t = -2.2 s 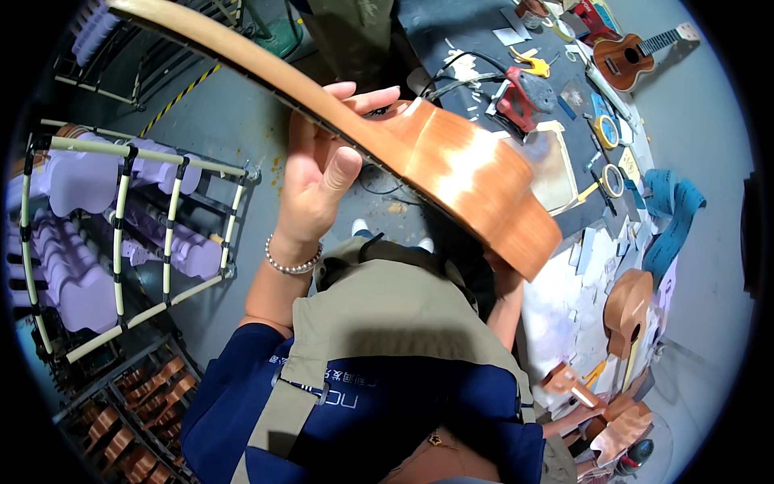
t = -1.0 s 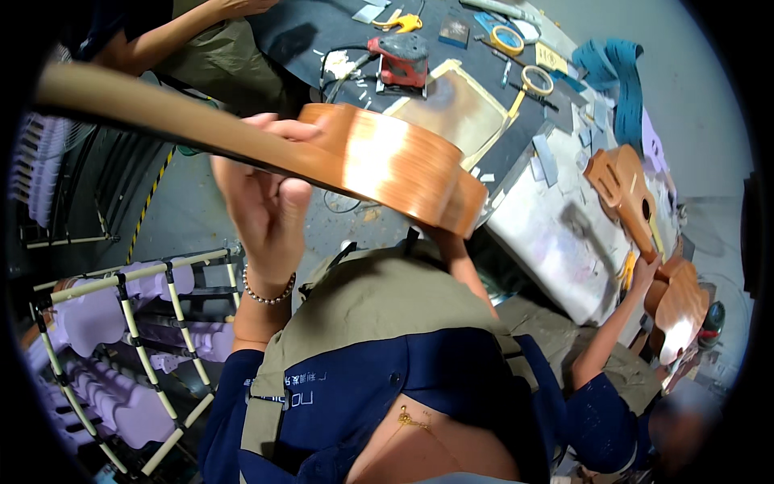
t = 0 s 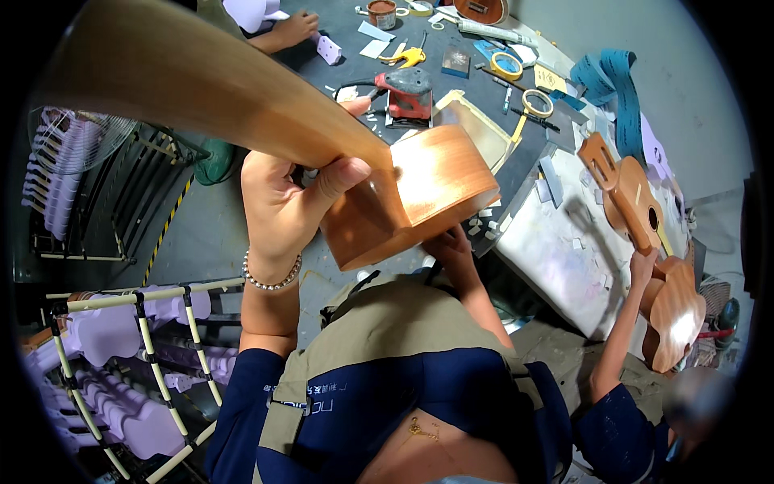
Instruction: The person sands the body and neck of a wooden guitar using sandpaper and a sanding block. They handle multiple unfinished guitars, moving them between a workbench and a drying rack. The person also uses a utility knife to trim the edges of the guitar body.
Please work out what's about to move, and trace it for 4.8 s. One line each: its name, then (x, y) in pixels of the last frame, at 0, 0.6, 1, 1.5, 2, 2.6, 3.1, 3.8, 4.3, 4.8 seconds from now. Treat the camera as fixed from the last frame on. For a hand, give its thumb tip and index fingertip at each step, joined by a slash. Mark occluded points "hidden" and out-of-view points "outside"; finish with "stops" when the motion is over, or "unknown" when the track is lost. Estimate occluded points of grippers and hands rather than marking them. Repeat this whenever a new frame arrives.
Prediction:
unfinished wooden guitar: (393, 188) (400, 195) (397, 191) (485, 145) (472, 135) (487, 133) (449, 138) (445, 126) (449, 125) (469, 129)
flat grey sanding block: (550, 179) (550, 179) (550, 179) (550, 179) (550, 185) (574, 148) (502, 138) (482, 118) (484, 112) (497, 121)
left hand: (357, 160)/(351, 129) (372, 174)/(359, 149) (354, 167)/(342, 129) (425, 98)/(420, 69) (415, 96)/(407, 73) (423, 20)/outside (427, 1)/outside (431, 2)/outside (436, 4)/outside (467, 15)/outside
right hand: (432, 245)/(439, 213) (428, 242)/(429, 215) (433, 237)/(437, 208) (544, 188)/(556, 186) (550, 184)/(561, 168) (579, 148)/(580, 132) (493, 163)/(488, 136) (501, 166)/(481, 132) (503, 161)/(488, 134) (497, 155)/(506, 125)

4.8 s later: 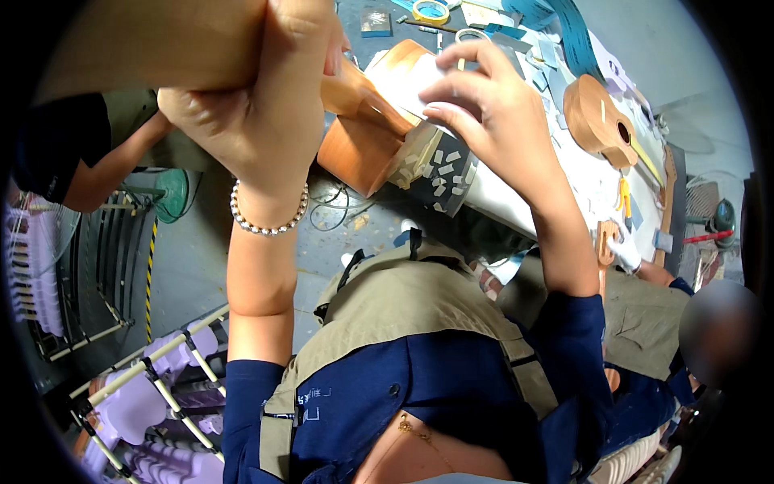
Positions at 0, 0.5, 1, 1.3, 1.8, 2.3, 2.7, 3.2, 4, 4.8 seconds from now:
unfinished wooden guitar: (373, 117) (421, 124) (413, 123) (412, 126) (411, 135) (413, 124) (416, 128) (417, 116) (407, 120) (426, 98)
flat grey sanding block: (417, 85) (442, 97) (454, 123) (446, 120) (462, 115) (450, 106) (445, 93) (502, 113) (454, 106) (509, 110)
left hand: outside outside (214, 51)/outside (354, 12)/outside outside (254, 49)/outside outside outside outside outside
right hand: (433, 118)/(435, 81) (427, 103)/(431, 74) (417, 109)/(429, 82) (421, 103)/(435, 82) (427, 108)/(443, 73) (458, 138)/(431, 103) (444, 127)/(417, 86) (487, 161)/(464, 125) (470, 163)/(450, 135) (472, 117)/(473, 98)

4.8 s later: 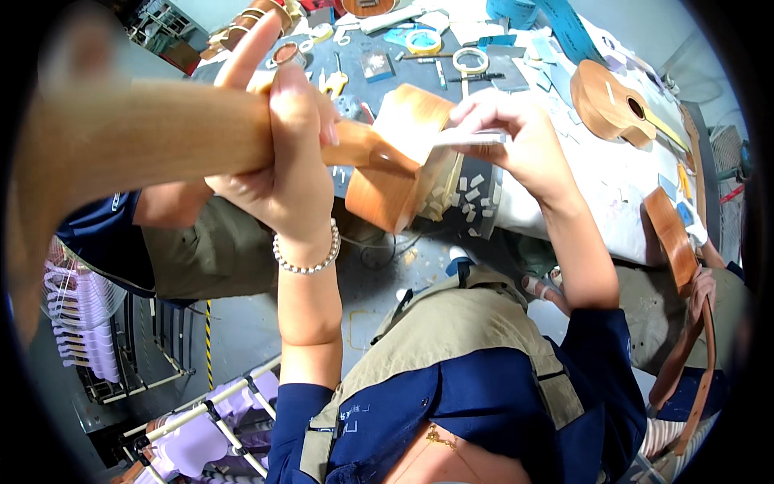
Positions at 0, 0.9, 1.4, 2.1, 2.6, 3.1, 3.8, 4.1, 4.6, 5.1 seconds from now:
unfinished wooden guitar: (387, 155) (385, 146) (403, 151) (373, 154) (384, 145) (390, 151) (395, 152) (399, 154) (396, 151) (380, 171)
flat grey sanding block: (466, 139) (439, 130) (487, 120) (420, 129) (421, 128) (434, 135) (415, 121) (414, 118) (489, 129) (426, 156)
left hand: (291, 74)/(264, 28) (304, 64)/(269, 19) (294, 69)/(264, 25) (302, 69)/(263, 12) (309, 54)/outside (322, 55)/outside (293, 74)/outside (259, 85)/outside (266, 73)/(265, 8) (244, 144)/(213, 77)
right hand: (462, 145)/(459, 127) (447, 158)/(450, 124) (526, 132)/(479, 87) (445, 170)/(422, 148) (454, 169)/(424, 145) (459, 167)/(431, 138) (443, 157)/(414, 129) (442, 159)/(418, 134) (488, 138)/(495, 121) (442, 158)/(426, 111)

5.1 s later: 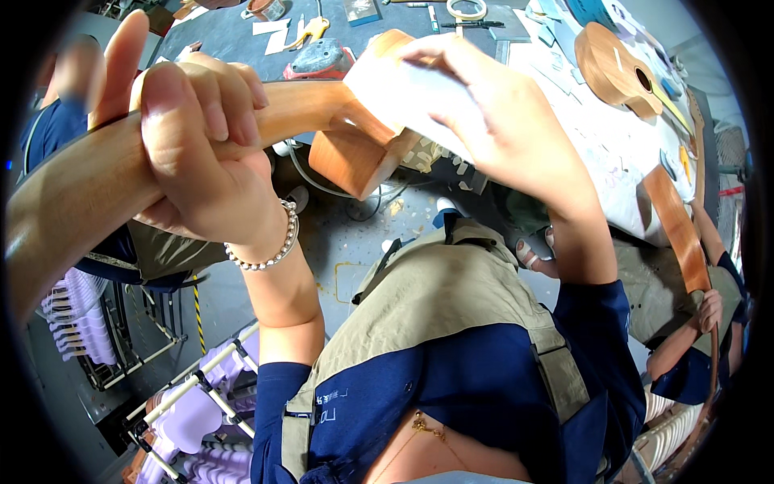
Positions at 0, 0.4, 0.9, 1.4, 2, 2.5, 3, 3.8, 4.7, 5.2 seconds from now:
unfinished wooden guitar: (357, 119) (357, 143) (403, 150) (352, 177) (267, 148) (315, 147) (341, 139) (388, 146) (461, 98) (467, 77)
flat grey sanding block: (417, 103) (407, 105) (405, 81) (449, 91) (525, 122) (491, 93) (484, 21) (464, 1) stops
blue-backed sandpaper sheet: hidden hidden hidden hidden hidden hidden hidden hidden (513, 31) (419, 66)
left hand: (163, 101)/(125, 27) (174, 100)/(137, 10) (188, 120)/(204, 8) (138, 232)/(146, 31) (118, 211)/(94, 176) (173, 270)/(160, 265) (165, 285)/(153, 286) (245, 224)/(260, 220) (356, 133)/(382, 129) (388, 83)/(375, 73)
right hand: (439, 105)/(420, 47) (411, 115)/(431, 69) (407, 101)/(415, 99) (436, 108)/(436, 96) (490, 132)/(500, 104) (467, 82)/(465, 74) (469, 14)/(491, 4) (525, 71)/(529, 63) (551, 50)/(540, 29) (483, 104)/(471, 71)

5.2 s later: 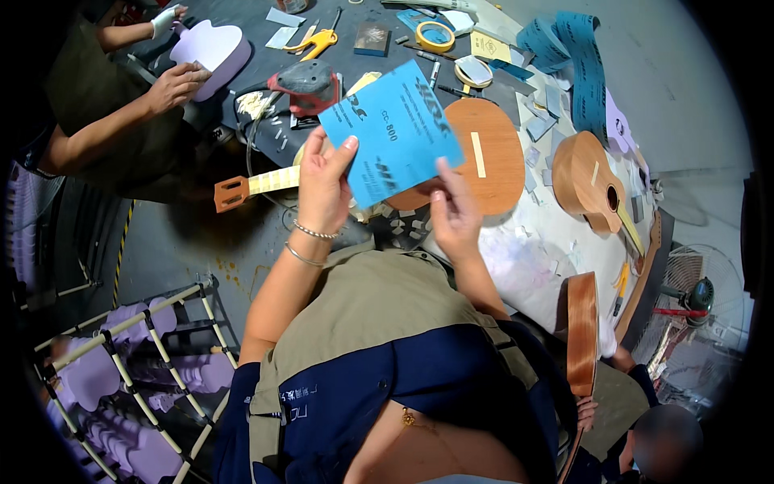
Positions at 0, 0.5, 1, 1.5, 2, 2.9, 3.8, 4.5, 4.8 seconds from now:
blue-backed sandpaper sheet: (391, 133) (366, 158) (357, 160) (360, 167) (365, 187) (358, 195) (348, 197) (338, 191) (334, 198)
left hand: (353, 142)/(347, 123) (323, 179)/(328, 144) (327, 184)/(308, 137) (327, 184)/(323, 157) (323, 190)/(326, 156) (328, 207)/(326, 180) (308, 193)/(270, 174) (338, 204)/(333, 181) (335, 204)/(334, 190)
right hand: (436, 189)/(438, 156) (403, 183)/(404, 178) (389, 165)/(425, 139) (388, 187)/(397, 158) (391, 204)/(388, 187) (382, 192)/(397, 173) (373, 188)/(409, 170) (357, 200)/(360, 189) (356, 197)/(363, 194)

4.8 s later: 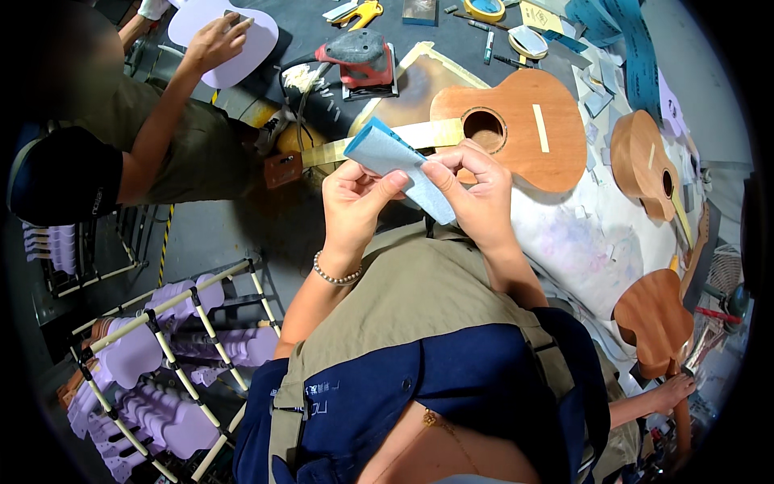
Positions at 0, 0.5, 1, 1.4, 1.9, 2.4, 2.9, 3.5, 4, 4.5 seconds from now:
blue-backed sandpaper sheet: (400, 168) (407, 176) (433, 186) (432, 144) (385, 104) (380, 112) (378, 139) (455, 191) (431, 141) (444, 140)
left hand: (401, 175)/(399, 161) (379, 158)/(367, 166) (417, 176)/(409, 176) (418, 150)/(410, 151) (364, 140)/(360, 141) (356, 159)/(350, 155) (362, 176)/(356, 172) (355, 170)/(353, 175) (348, 172)/(348, 176) (351, 188)/(353, 192)
right hand: (424, 168)/(431, 165) (416, 166)/(426, 164) (431, 159)/(448, 160) (441, 147)/(453, 144) (381, 132)/(401, 136) (378, 149)/(390, 157) (376, 163)/(385, 170) (441, 198)/(438, 200) (421, 147)/(416, 147) (431, 156)/(430, 152)

